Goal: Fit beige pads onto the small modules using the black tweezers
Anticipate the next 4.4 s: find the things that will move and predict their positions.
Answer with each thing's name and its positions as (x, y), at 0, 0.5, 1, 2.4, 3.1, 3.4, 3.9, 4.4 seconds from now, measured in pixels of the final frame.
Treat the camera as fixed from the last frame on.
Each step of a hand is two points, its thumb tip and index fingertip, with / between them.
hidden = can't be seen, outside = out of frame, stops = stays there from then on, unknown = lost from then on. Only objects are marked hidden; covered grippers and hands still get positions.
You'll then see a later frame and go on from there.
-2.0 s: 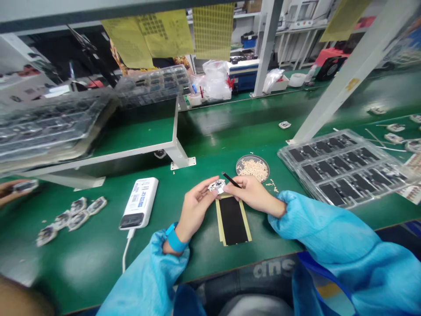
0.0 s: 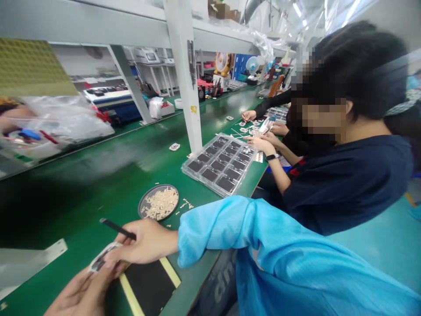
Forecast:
black tweezers: (118, 229) (114, 241) (113, 256) (131, 209) (144, 189) (148, 202) (146, 224) (144, 233)
small white module: (104, 258) (105, 269) (110, 267) hidden (97, 204) stops
small white module: (174, 147) (174, 147) (174, 147) (174, 147) (159, 159) (113, 205) (96, 287) (98, 288)
right hand: (96, 275)/(114, 252) (107, 263)/(113, 249) (113, 268)/(117, 255) (131, 214)/(139, 213) (137, 192)/(140, 197) (138, 185)/(141, 201) (130, 249)/(129, 243) (136, 251)/(127, 252)

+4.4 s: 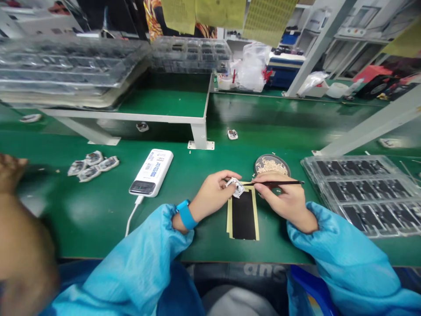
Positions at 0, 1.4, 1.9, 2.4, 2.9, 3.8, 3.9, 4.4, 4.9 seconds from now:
black tweezers: (273, 183) (264, 175) (269, 172) (276, 172) (272, 177) (280, 178) (281, 176) (313, 164) (419, 164)
small white module: (236, 187) (249, 187) (254, 195) (250, 192) (249, 192) (257, 187) (260, 186) (299, 187) (305, 205)
left hand: (237, 186)/(241, 180) (239, 182)/(236, 180) (243, 192)/(244, 190) (246, 189)/(243, 186) (242, 189)/(243, 185) (245, 187)/(246, 176) (244, 184)/(245, 173) (239, 176)/(232, 164) (249, 185)/(238, 178)
right hand: (257, 187)/(256, 183) (254, 181)/(254, 176) (258, 179)/(259, 177) (263, 181)/(264, 177) (258, 184)/(257, 181) (262, 185)/(263, 180) (264, 182)/(264, 178) (314, 158)/(300, 170) (381, 167)/(386, 166)

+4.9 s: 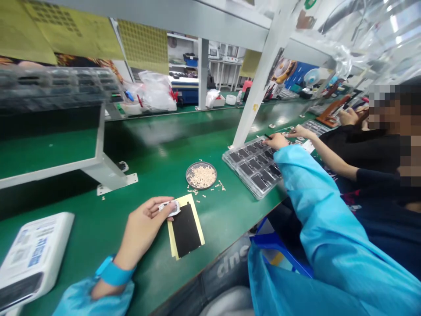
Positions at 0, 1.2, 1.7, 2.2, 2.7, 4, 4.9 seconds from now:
black tweezers: (276, 136) (184, 185) (195, 179) (189, 190) (189, 188) (190, 189) (187, 191)
small white module: (170, 208) (157, 227) (147, 213) (147, 207) (150, 205) (153, 202) (149, 203)
small dark circuit insert: hidden (175, 201) (179, 192) (171, 203) stops
left hand: (178, 203)/(172, 200) (178, 205)/(182, 210) (165, 198)/(174, 196) (165, 203)/(170, 193) (174, 206)/(170, 192) (175, 208)/(171, 191) (173, 205)/(172, 193)
right hand: (265, 143)/(267, 142) (172, 194)/(169, 194) (181, 190)/(181, 187) (176, 205)/(181, 206) (176, 199)/(184, 204) (174, 204)/(175, 192) (172, 205)/(173, 198)

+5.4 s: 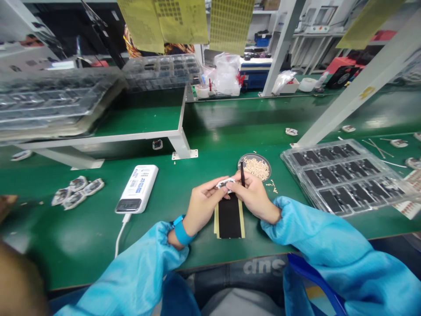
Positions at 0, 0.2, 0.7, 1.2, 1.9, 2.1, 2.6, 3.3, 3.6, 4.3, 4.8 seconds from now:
black tweezers: (242, 175) (238, 176) (240, 174) (247, 170) (234, 182) (259, 160) (256, 162) (274, 159) (269, 156) (249, 175) (248, 175)
small white module: (225, 183) (223, 182) (226, 180) (226, 180) (222, 183) (224, 182) (220, 150) (202, 133) stops
small white module: (291, 132) (291, 132) (291, 132) (291, 132) (291, 132) (291, 132) (291, 132) (290, 129) (273, 129) (222, 194) (230, 198)
left hand: (229, 187)/(229, 177) (227, 187)/(226, 176) (228, 187)/(228, 177) (226, 185)/(228, 177) (224, 187)/(228, 178) (223, 186)/(227, 175) (220, 150)/(218, 144) (282, 138)/(275, 126) (262, 137)/(258, 131) (225, 184)/(227, 186) (231, 192)/(232, 192)
right hand: (225, 188)/(230, 183) (224, 189)/(225, 181) (222, 184)/(231, 184) (231, 178)/(232, 173) (231, 187)/(228, 183) (249, 167)/(249, 166) (252, 165)/(249, 163) (267, 158)/(271, 168) (260, 159)/(256, 161) (240, 182)/(241, 180) (242, 180)/(242, 178)

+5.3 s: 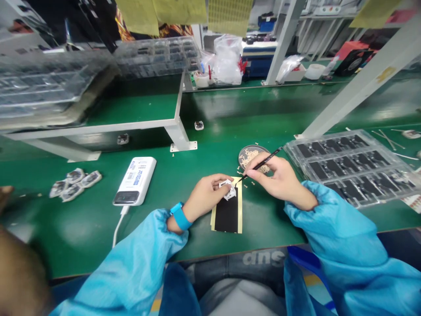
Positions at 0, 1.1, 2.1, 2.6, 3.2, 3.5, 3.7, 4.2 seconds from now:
black tweezers: (259, 164) (256, 172) (251, 171) (281, 165) outside outside (385, 134) (241, 167)
small white module: (228, 190) (228, 189) (226, 187) (224, 171) (235, 179) (230, 183) (234, 191) (220, 190)
small dark circuit insert: hidden hidden hidden hidden hidden hidden (342, 147) (225, 171)
left hand: (233, 185)/(234, 181) (229, 188)/(235, 181) (227, 180)/(232, 171) (216, 169)/(214, 157) (234, 183)/(225, 167) (235, 184)/(226, 173) (233, 180)/(231, 179) (229, 176)/(225, 180)
right hand: (248, 173)/(249, 170) (243, 182)/(241, 178) (246, 179)/(246, 176) (282, 149)/(277, 168) (402, 179)/(405, 177) (407, 165)/(413, 165) (354, 146)/(349, 144) (228, 170)/(229, 171)

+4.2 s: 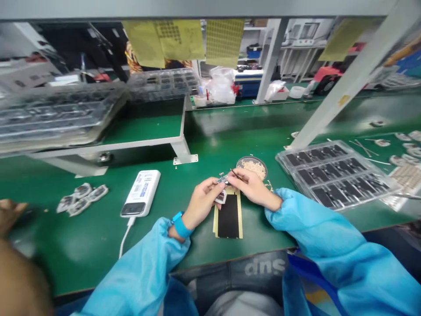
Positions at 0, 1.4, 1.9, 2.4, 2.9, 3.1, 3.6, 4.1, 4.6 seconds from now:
small white module: (220, 196) (224, 182) stops
left hand: (228, 184)/(224, 189) (226, 186)/(225, 175) (228, 190)/(226, 174) (227, 190)/(225, 174) (228, 187)/(226, 174) (228, 188)/(225, 174) (227, 185)/(223, 174) (225, 184)/(222, 179) (225, 186)/(226, 181)
right hand: (227, 179)/(227, 180) (229, 182)/(238, 192) (230, 181)/(237, 189) (231, 181)/(237, 190) (232, 181)/(232, 177) (230, 181)/(231, 176) (224, 187)/(226, 182) (223, 183)/(228, 183) (232, 185)/(230, 181)

